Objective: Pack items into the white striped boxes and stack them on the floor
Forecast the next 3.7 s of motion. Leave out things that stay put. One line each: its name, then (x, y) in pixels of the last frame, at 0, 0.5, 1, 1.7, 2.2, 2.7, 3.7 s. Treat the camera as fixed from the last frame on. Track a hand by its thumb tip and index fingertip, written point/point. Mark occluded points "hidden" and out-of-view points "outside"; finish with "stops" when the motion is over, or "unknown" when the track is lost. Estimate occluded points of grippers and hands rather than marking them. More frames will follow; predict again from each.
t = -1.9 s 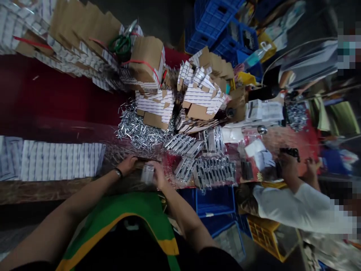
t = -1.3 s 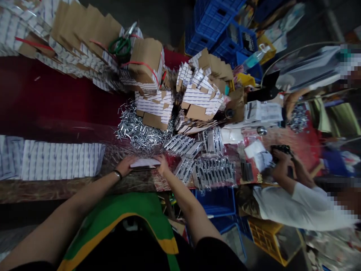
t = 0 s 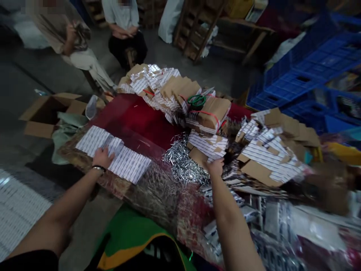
white striped box: (205, 151) (180, 177) (159, 207) (182, 189) (184, 190) (178, 191) (176, 197)
bagged metal hardware: hidden hidden hidden hidden (246, 211) (221, 204) hidden
left hand: (116, 155)/(110, 148) (174, 167)/(172, 164) (151, 200)/(154, 195) (169, 167)/(170, 165) (170, 162)/(167, 161) (167, 190)/(172, 184) (172, 201)/(176, 191)
right hand: (204, 161)/(223, 158) (184, 188)/(189, 174) unknown

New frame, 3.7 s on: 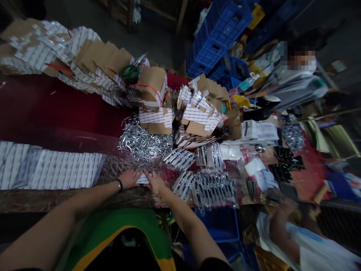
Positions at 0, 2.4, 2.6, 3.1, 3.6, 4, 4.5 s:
white striped box: hidden (133, 183) (128, 196) (127, 199) (151, 174) (150, 171) (139, 180)
bagged metal hardware: hidden hidden hidden hidden hidden (178, 154) (164, 160)
left hand: (140, 184)/(142, 174) (121, 179)/(125, 169) (115, 193)/(120, 184) (125, 197)/(125, 196) (128, 146)/(125, 147) (134, 161)/(132, 161) (129, 184)/(129, 176)
right hand: (145, 185)/(145, 170) (145, 180)/(145, 169) (139, 191)/(137, 184) (135, 189)/(139, 185) (142, 180)/(143, 179) (173, 153)/(180, 150) (160, 171)/(162, 162)

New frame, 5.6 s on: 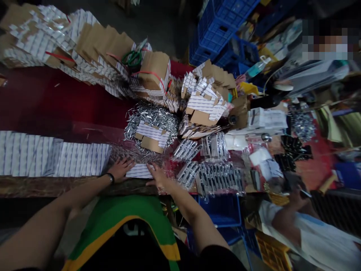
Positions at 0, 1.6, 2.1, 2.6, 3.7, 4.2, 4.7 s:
white striped box: (152, 136) (145, 158) (132, 186) (136, 184) (154, 167) (140, 165) (142, 166)
bagged metal hardware: hidden hidden hidden hidden (176, 146) (160, 164) (142, 164)
left hand: (131, 175)/(136, 164) (132, 147)/(130, 144) (120, 185)/(126, 176) (132, 183)/(132, 179) (148, 167)/(149, 161) (132, 171)/(133, 164) (133, 169)/(135, 158)

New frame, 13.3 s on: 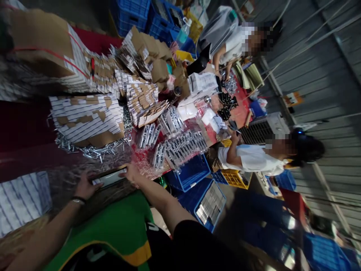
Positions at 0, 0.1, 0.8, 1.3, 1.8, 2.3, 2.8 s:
white striped box: (110, 181) (112, 179) (116, 181) outside hidden hidden hidden
white striped box: hidden hidden hidden (96, 134) (100, 146) (100, 210) (99, 206)
left hand: (100, 182)/(97, 170) (100, 186)/(102, 174) (115, 188)/(117, 175) outside (79, 144)/(79, 142) (86, 218)/(87, 203) (94, 209)/(93, 209)
right hand: (123, 171)/(124, 168) (122, 178)/(120, 171) (118, 190)/(116, 172) (107, 136)/(115, 117) (113, 149)/(111, 137) (109, 197)/(108, 193) (104, 190)/(109, 184)

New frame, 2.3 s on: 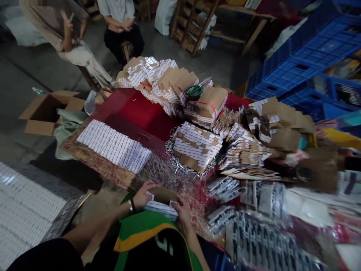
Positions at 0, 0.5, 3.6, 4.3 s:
white striped box: (161, 203) (162, 199) (168, 180) hidden
white striped box: hidden hidden (191, 155) (199, 155)
left hand: (153, 198)/(158, 188) (159, 198)/(158, 196) (162, 187)/(163, 180) (190, 151)/(187, 144)
right hand: (173, 202)/(171, 198) (174, 194)/(176, 191) (191, 167)/(200, 162) (204, 169)/(215, 155)

